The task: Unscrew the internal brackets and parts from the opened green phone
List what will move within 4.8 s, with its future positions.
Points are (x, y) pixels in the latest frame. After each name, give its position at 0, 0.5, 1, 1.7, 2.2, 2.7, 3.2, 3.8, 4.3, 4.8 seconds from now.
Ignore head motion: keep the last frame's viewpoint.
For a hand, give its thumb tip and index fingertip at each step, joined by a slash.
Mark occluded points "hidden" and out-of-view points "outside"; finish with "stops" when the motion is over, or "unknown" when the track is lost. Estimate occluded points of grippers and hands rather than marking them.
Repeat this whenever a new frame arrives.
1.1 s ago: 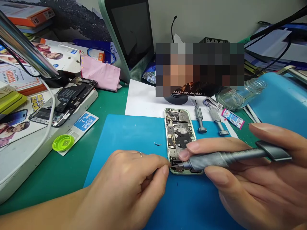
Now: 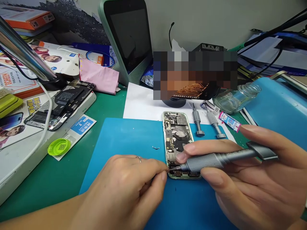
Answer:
gray precision screwdriver: (225, 158) (225, 156) (231, 136) (226, 134) (208, 142) (202, 142) (203, 142) (238, 155) hidden hidden
left hand: (161, 169)/(158, 194) (161, 169)/(160, 192) (163, 181)/(172, 177) (184, 198)/(177, 162) (180, 196)/(175, 158) (174, 195)/(174, 158) (175, 194)/(175, 160) (165, 168)/(174, 173) (165, 170)/(174, 171) (165, 170)/(172, 169)
right hand: (197, 165)/(243, 128) (196, 167)/(239, 131) (209, 139)/(257, 109) (204, 136)/(251, 98) (186, 149)/(215, 112) (182, 145)/(201, 110) (185, 144)/(208, 107) (201, 157)/(269, 117) unknown

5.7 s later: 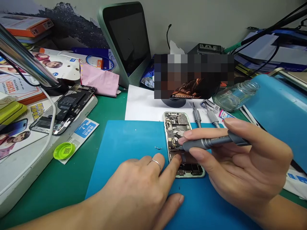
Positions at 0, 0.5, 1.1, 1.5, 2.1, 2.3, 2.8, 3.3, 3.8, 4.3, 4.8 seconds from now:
gray precision screwdriver: (211, 142) (204, 143) (202, 142) (198, 146) (189, 147) (189, 148) (193, 148) (196, 147) (193, 149) stops
left hand: (181, 191)/(179, 158) (180, 188)/(178, 159) (179, 190)/(177, 160) (179, 188)/(177, 161) (177, 187)/(178, 160) (177, 187)/(178, 161) (179, 187)/(177, 166) (177, 187)/(175, 169) (177, 191)/(178, 165) (177, 192)/(176, 168) (180, 192)/(175, 169)
right hand: (190, 148)/(232, 118) (185, 149)/(203, 119) (184, 148)/(203, 118) (185, 154)/(207, 123) (187, 152)/(198, 130) (191, 155)/(191, 133) (194, 151)/(184, 140) (191, 151)/(191, 138) (196, 149)/(192, 137) (189, 152)/(190, 145) (191, 155)/(196, 137)

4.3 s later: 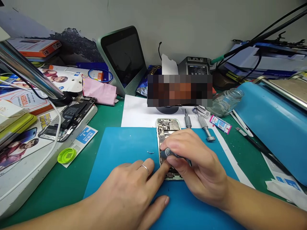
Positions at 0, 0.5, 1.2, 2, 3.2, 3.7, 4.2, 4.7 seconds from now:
gray precision screwdriver: (171, 153) (172, 151) (180, 149) (173, 149) (187, 146) (189, 142) (190, 142) hidden
small thin metal bracket: (151, 153) (151, 153) (151, 153) (151, 153) (153, 160) (154, 159) (154, 160) (162, 167)
left hand: (165, 192)/(165, 171) (167, 192)/(165, 171) (167, 199)/(167, 173) (166, 193)/(166, 169) (149, 162)/(153, 158) (149, 158)/(154, 164) (149, 159)/(153, 166) (155, 168)/(157, 172)
right hand: (171, 155)/(164, 149) (173, 157)/(166, 142) (176, 155)/(183, 129) (169, 151)/(167, 139) (183, 148)/(199, 129) (185, 146)/(204, 122) (161, 161)/(158, 137) unknown

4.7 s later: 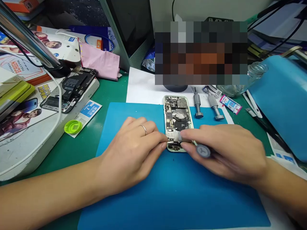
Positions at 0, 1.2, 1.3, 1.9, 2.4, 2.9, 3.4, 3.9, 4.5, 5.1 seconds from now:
left hand: (164, 142)/(165, 146) (163, 148)/(169, 146) (163, 149)/(171, 143) (164, 153)/(168, 147) (168, 152)/(171, 145) (168, 154)/(169, 149) (168, 155)/(172, 144) (166, 154)/(170, 144) (167, 155)/(173, 142) (164, 154)/(171, 143)

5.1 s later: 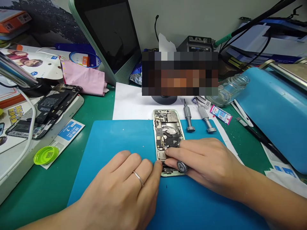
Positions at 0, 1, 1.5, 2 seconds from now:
gray precision screwdriver: (181, 165) (179, 165) (189, 161) (246, 194)
left hand: (154, 179)/(161, 163) (154, 179)/(161, 164) (155, 181)/(162, 163) (159, 183)/(163, 163)
right hand: (171, 157)/(168, 155) (170, 155)/(168, 156) (176, 152)/(175, 154) (208, 177)/(206, 179)

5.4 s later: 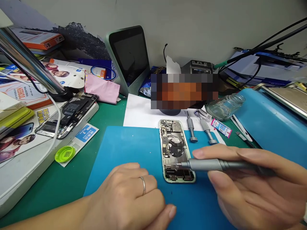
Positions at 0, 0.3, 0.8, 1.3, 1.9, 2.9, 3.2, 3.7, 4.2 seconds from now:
gray precision screwdriver: (223, 165) (185, 160) (179, 156) (203, 161) (203, 156) (203, 158) stops
left hand: (171, 195)/(150, 216) (182, 222)/(143, 228) (170, 206)/(146, 227) (154, 168)/(158, 176) (158, 173)/(171, 177) (157, 170)/(162, 182) (157, 171)/(162, 184) (156, 171)/(162, 182) (156, 171)/(163, 181)
right hand: (205, 169)/(237, 155) (183, 164)/(186, 158) (177, 162)/(181, 157) (191, 166)/(209, 147) (199, 159)/(212, 131) (196, 162)/(208, 134) (194, 162)/(206, 134) stops

